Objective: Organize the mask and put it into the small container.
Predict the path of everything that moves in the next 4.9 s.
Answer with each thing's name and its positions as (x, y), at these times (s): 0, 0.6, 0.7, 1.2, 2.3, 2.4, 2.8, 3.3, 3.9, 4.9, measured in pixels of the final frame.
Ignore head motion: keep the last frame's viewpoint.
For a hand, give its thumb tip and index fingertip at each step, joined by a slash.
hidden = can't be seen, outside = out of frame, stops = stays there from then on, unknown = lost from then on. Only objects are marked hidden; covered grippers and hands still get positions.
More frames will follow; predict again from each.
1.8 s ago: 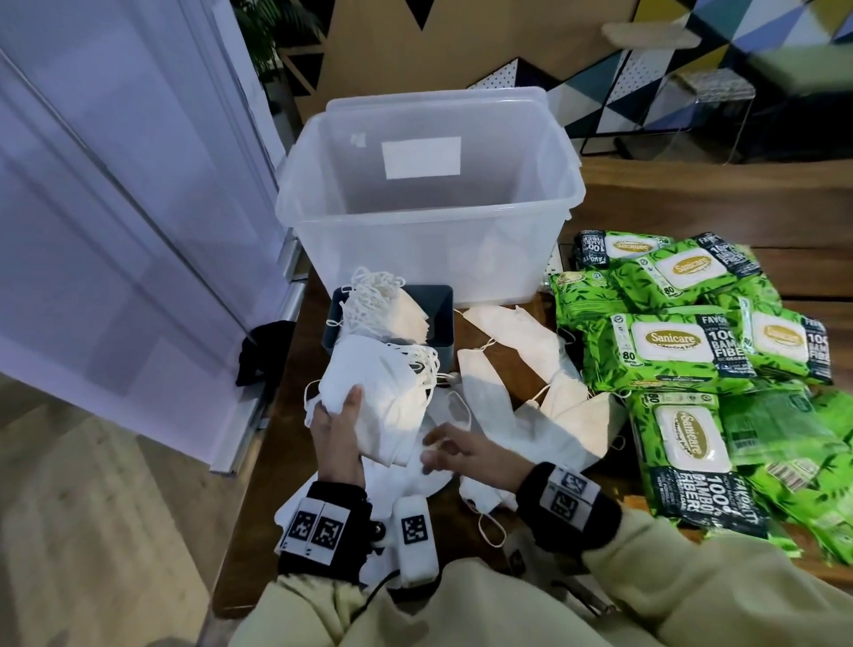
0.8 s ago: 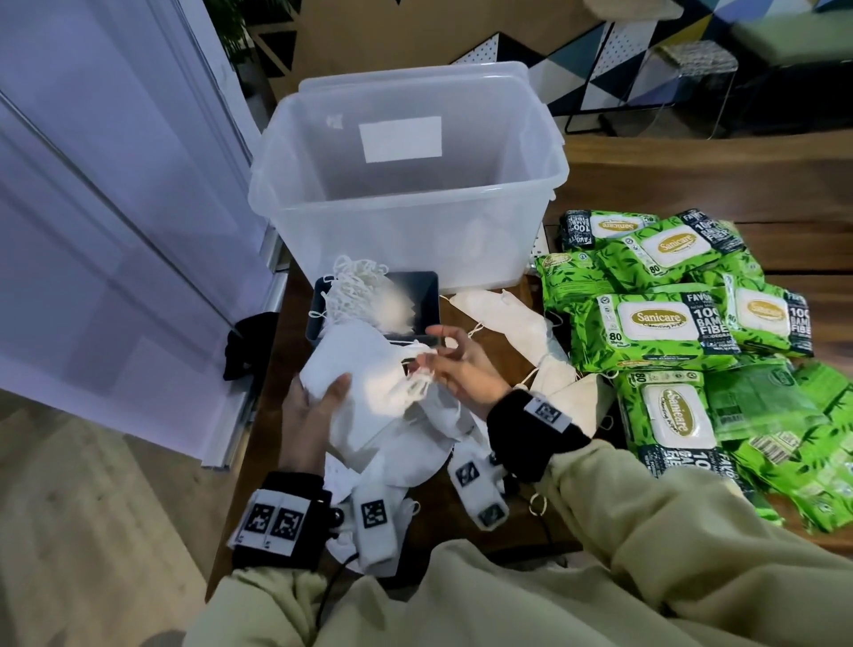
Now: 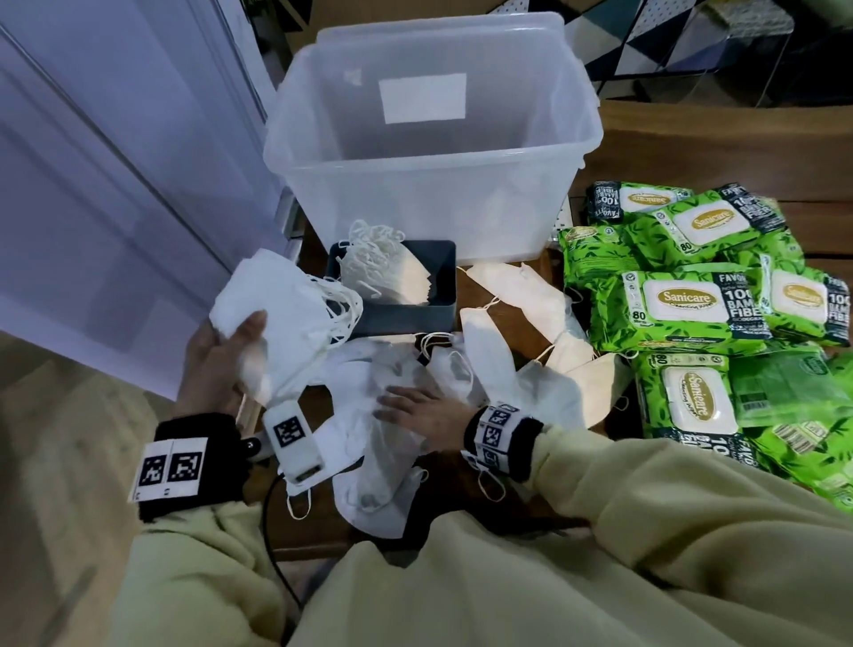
stack of folded white masks: (273, 320) (232, 320) (245, 316) (284, 315) (363, 328) (389, 338) (390, 354) (394, 363) (391, 364) (459, 295)
left hand: (264, 310)/(258, 293) (212, 305)/(210, 295) (226, 300)/(222, 291) (266, 302)/(262, 289) (356, 316)/(351, 317) (377, 325)/(375, 328) (379, 338)/(369, 335) (390, 346)/(370, 345) (375, 359)/(365, 349) (349, 314)/(367, 304)
right hand: (422, 437)/(380, 404) (451, 445)/(405, 411) (453, 429)/(410, 395) (543, 379)/(548, 373) (413, 382)/(399, 399) (401, 355)/(384, 366) (442, 335)/(439, 332) (424, 361)/(430, 335) (446, 342)/(455, 320) (464, 324)/(469, 304)

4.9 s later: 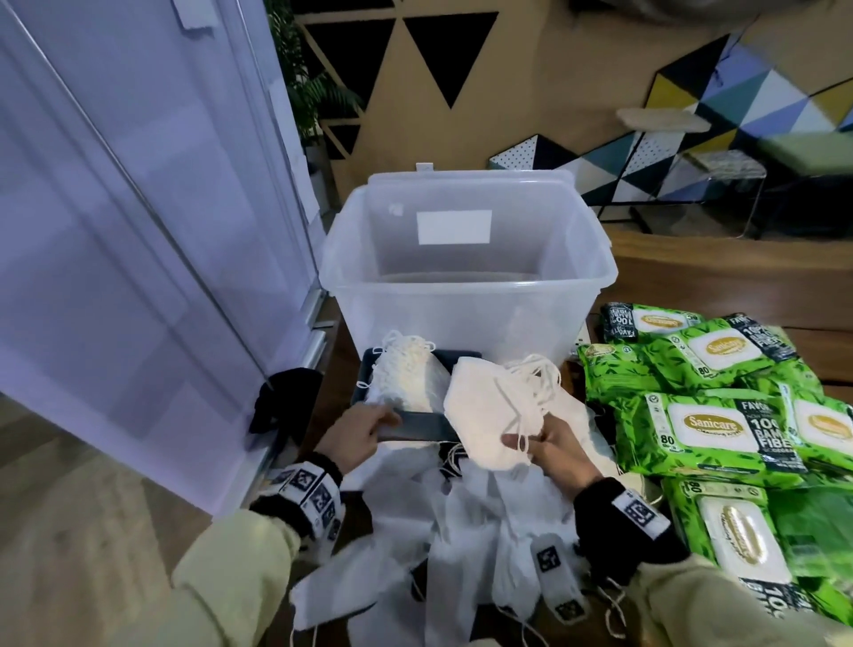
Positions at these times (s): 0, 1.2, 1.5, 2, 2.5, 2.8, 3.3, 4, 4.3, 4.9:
stack of folded white masks: (490, 411) (393, 379) (400, 385) (400, 386) (401, 386) (403, 384) (407, 390) stops
long white face mask: (393, 464) (393, 464) (393, 464) (393, 464) (393, 464) (393, 464) (393, 464) (393, 464) (404, 458) (474, 491)
left hand: (381, 421)/(398, 412) (371, 384)/(388, 364) (367, 497)/(367, 437) unknown
right hand: (496, 441)/(499, 419) (434, 410)/(417, 386) (445, 411)/(445, 381) unknown

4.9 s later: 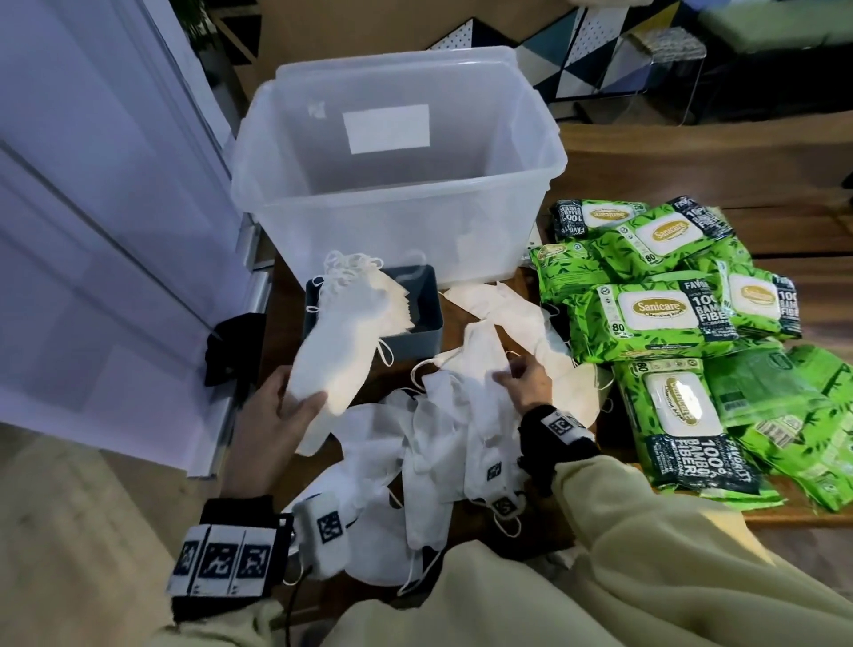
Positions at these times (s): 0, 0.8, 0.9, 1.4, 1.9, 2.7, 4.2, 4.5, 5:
long white face mask: (331, 374) (429, 375) (430, 372) (433, 371) (406, 381) (398, 397) (425, 370) (425, 384) (412, 369)
long white face mask: (488, 380) (501, 350) (501, 354) (485, 356) (548, 322) (399, 387) hidden hidden hidden
long white face mask: (490, 306) (490, 306) (490, 306) (490, 306) (490, 306) (490, 306) (452, 367) (425, 376) hidden
left hand: (322, 389)/(315, 370) (420, 377)/(422, 363) (425, 381)/(426, 364) (449, 393)/(443, 364) (402, 381)/(410, 384) (401, 396)/(370, 360) (428, 369)/(420, 338) (412, 371)/(405, 357) (394, 369)/(390, 348)
right hand: (493, 374)/(508, 370) (506, 362)/(506, 343) (505, 362)/(504, 342) (500, 364)/(490, 340) (535, 345)/(545, 336) (476, 380)/(435, 370) (485, 395)/(487, 352) (457, 407)/(458, 364) (521, 315)/(533, 302)

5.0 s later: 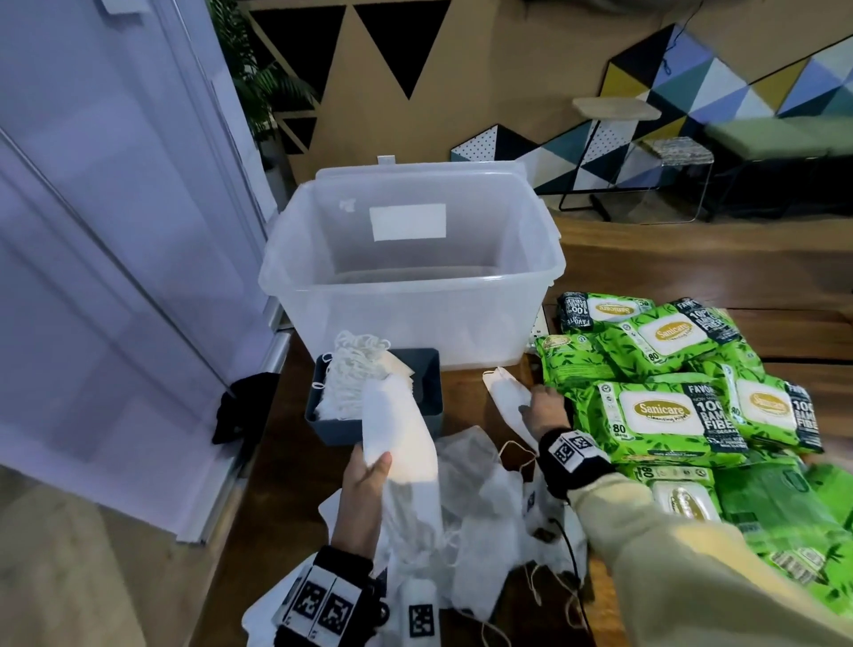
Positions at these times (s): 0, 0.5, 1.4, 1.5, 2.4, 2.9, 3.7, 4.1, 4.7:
long white face mask: (401, 460) (386, 472) (430, 480) (431, 483) (430, 494) (377, 499) (381, 495) (403, 478) (427, 486)
long white face mask: (513, 404) (498, 405) (432, 476) (432, 479) hidden hidden hidden hidden hidden
long white face mask: (564, 494) (564, 494) (564, 494) (564, 494) (564, 494) (562, 489) (523, 450) (527, 434) (428, 480)
left hand: (387, 456)/(386, 432) (376, 461)/(377, 446) (417, 453)/(426, 446) (422, 464)/(426, 450) (438, 509)/(427, 481) (374, 495)/(374, 486) (381, 481)/(375, 469) (399, 465)/(397, 447) (418, 467)/(424, 455)
right hand: (522, 405)/(536, 392) (501, 418)/(512, 407) (436, 463)/(453, 443) (432, 461)/(453, 441) (456, 426)/(456, 421) (528, 459)/(546, 446) (542, 428)/(544, 418) (544, 406)/(545, 400) (439, 447)/(448, 414)

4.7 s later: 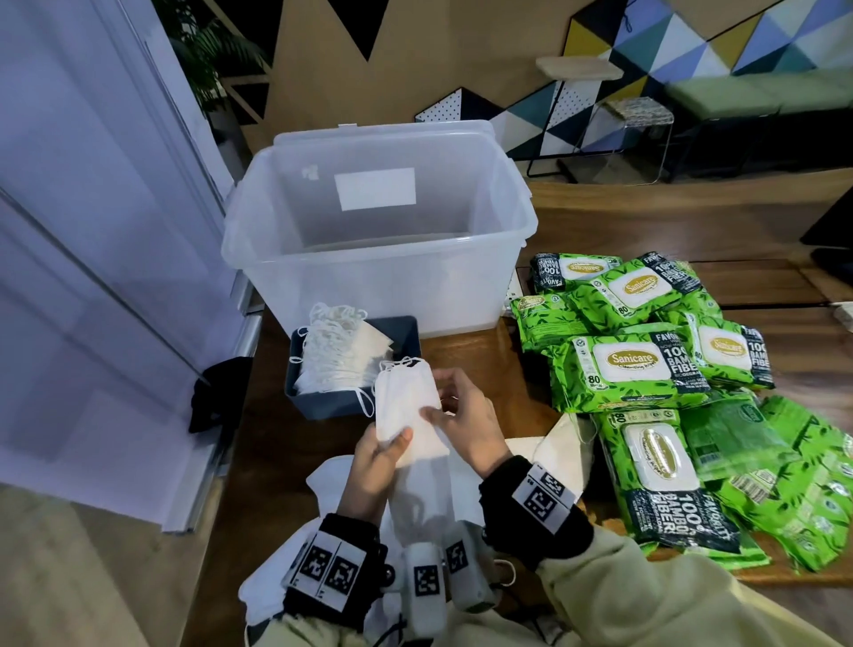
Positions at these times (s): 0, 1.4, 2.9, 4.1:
long white face mask: (413, 447) (400, 470) (367, 471) (389, 472)
long white face mask: (468, 499) (468, 499) (490, 434) (390, 465)
left hand: (403, 430)/(409, 419) (399, 467)/(405, 433) (371, 456)/(360, 434) (387, 462)/(383, 452)
right hand: (423, 409)/(429, 377) (428, 356)/(428, 353) (493, 419)/(503, 410) (392, 480)/(406, 441)

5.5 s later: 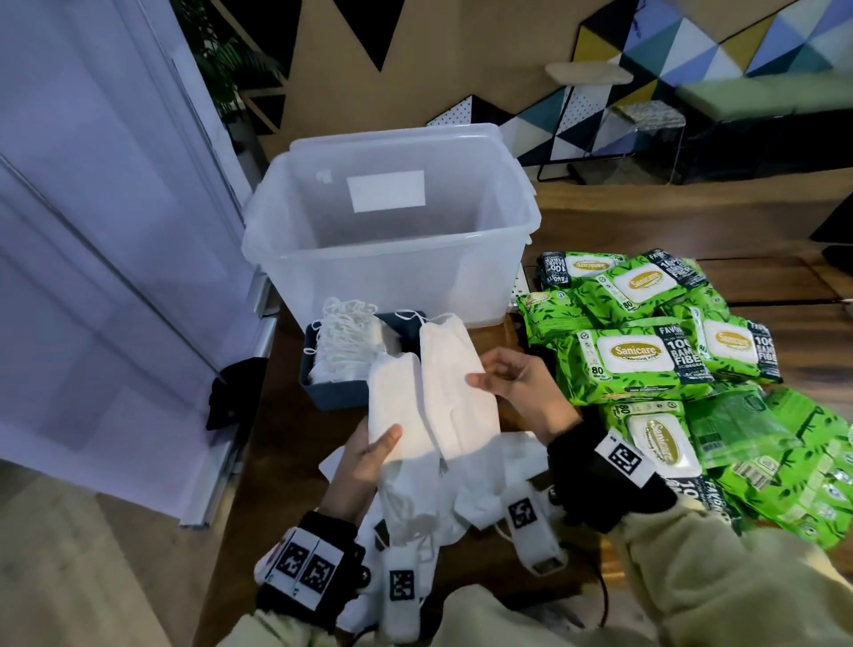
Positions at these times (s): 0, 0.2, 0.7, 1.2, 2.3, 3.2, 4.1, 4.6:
long white face mask: (403, 438) (412, 441) (416, 443) (415, 443) (399, 429) (419, 445) (397, 456) (284, 484)
long white face mask: (460, 407) (428, 439) (417, 439) (414, 440) (404, 424) (418, 441) hidden hidden
left hand: (402, 424)/(400, 408) (396, 419)/(412, 406) (421, 417)/(416, 403) (407, 428)/(412, 409) (368, 404)/(391, 405) (412, 429)/(421, 410) (404, 451)/(399, 418) (282, 469)/(283, 458)
right hand: (466, 381)/(480, 374) (430, 409)/(445, 400) (420, 410)/(440, 404) (415, 413)/(434, 404) (442, 435)/(424, 425) (408, 364)/(403, 387) (438, 331)/(439, 328) (524, 455)/(518, 420)

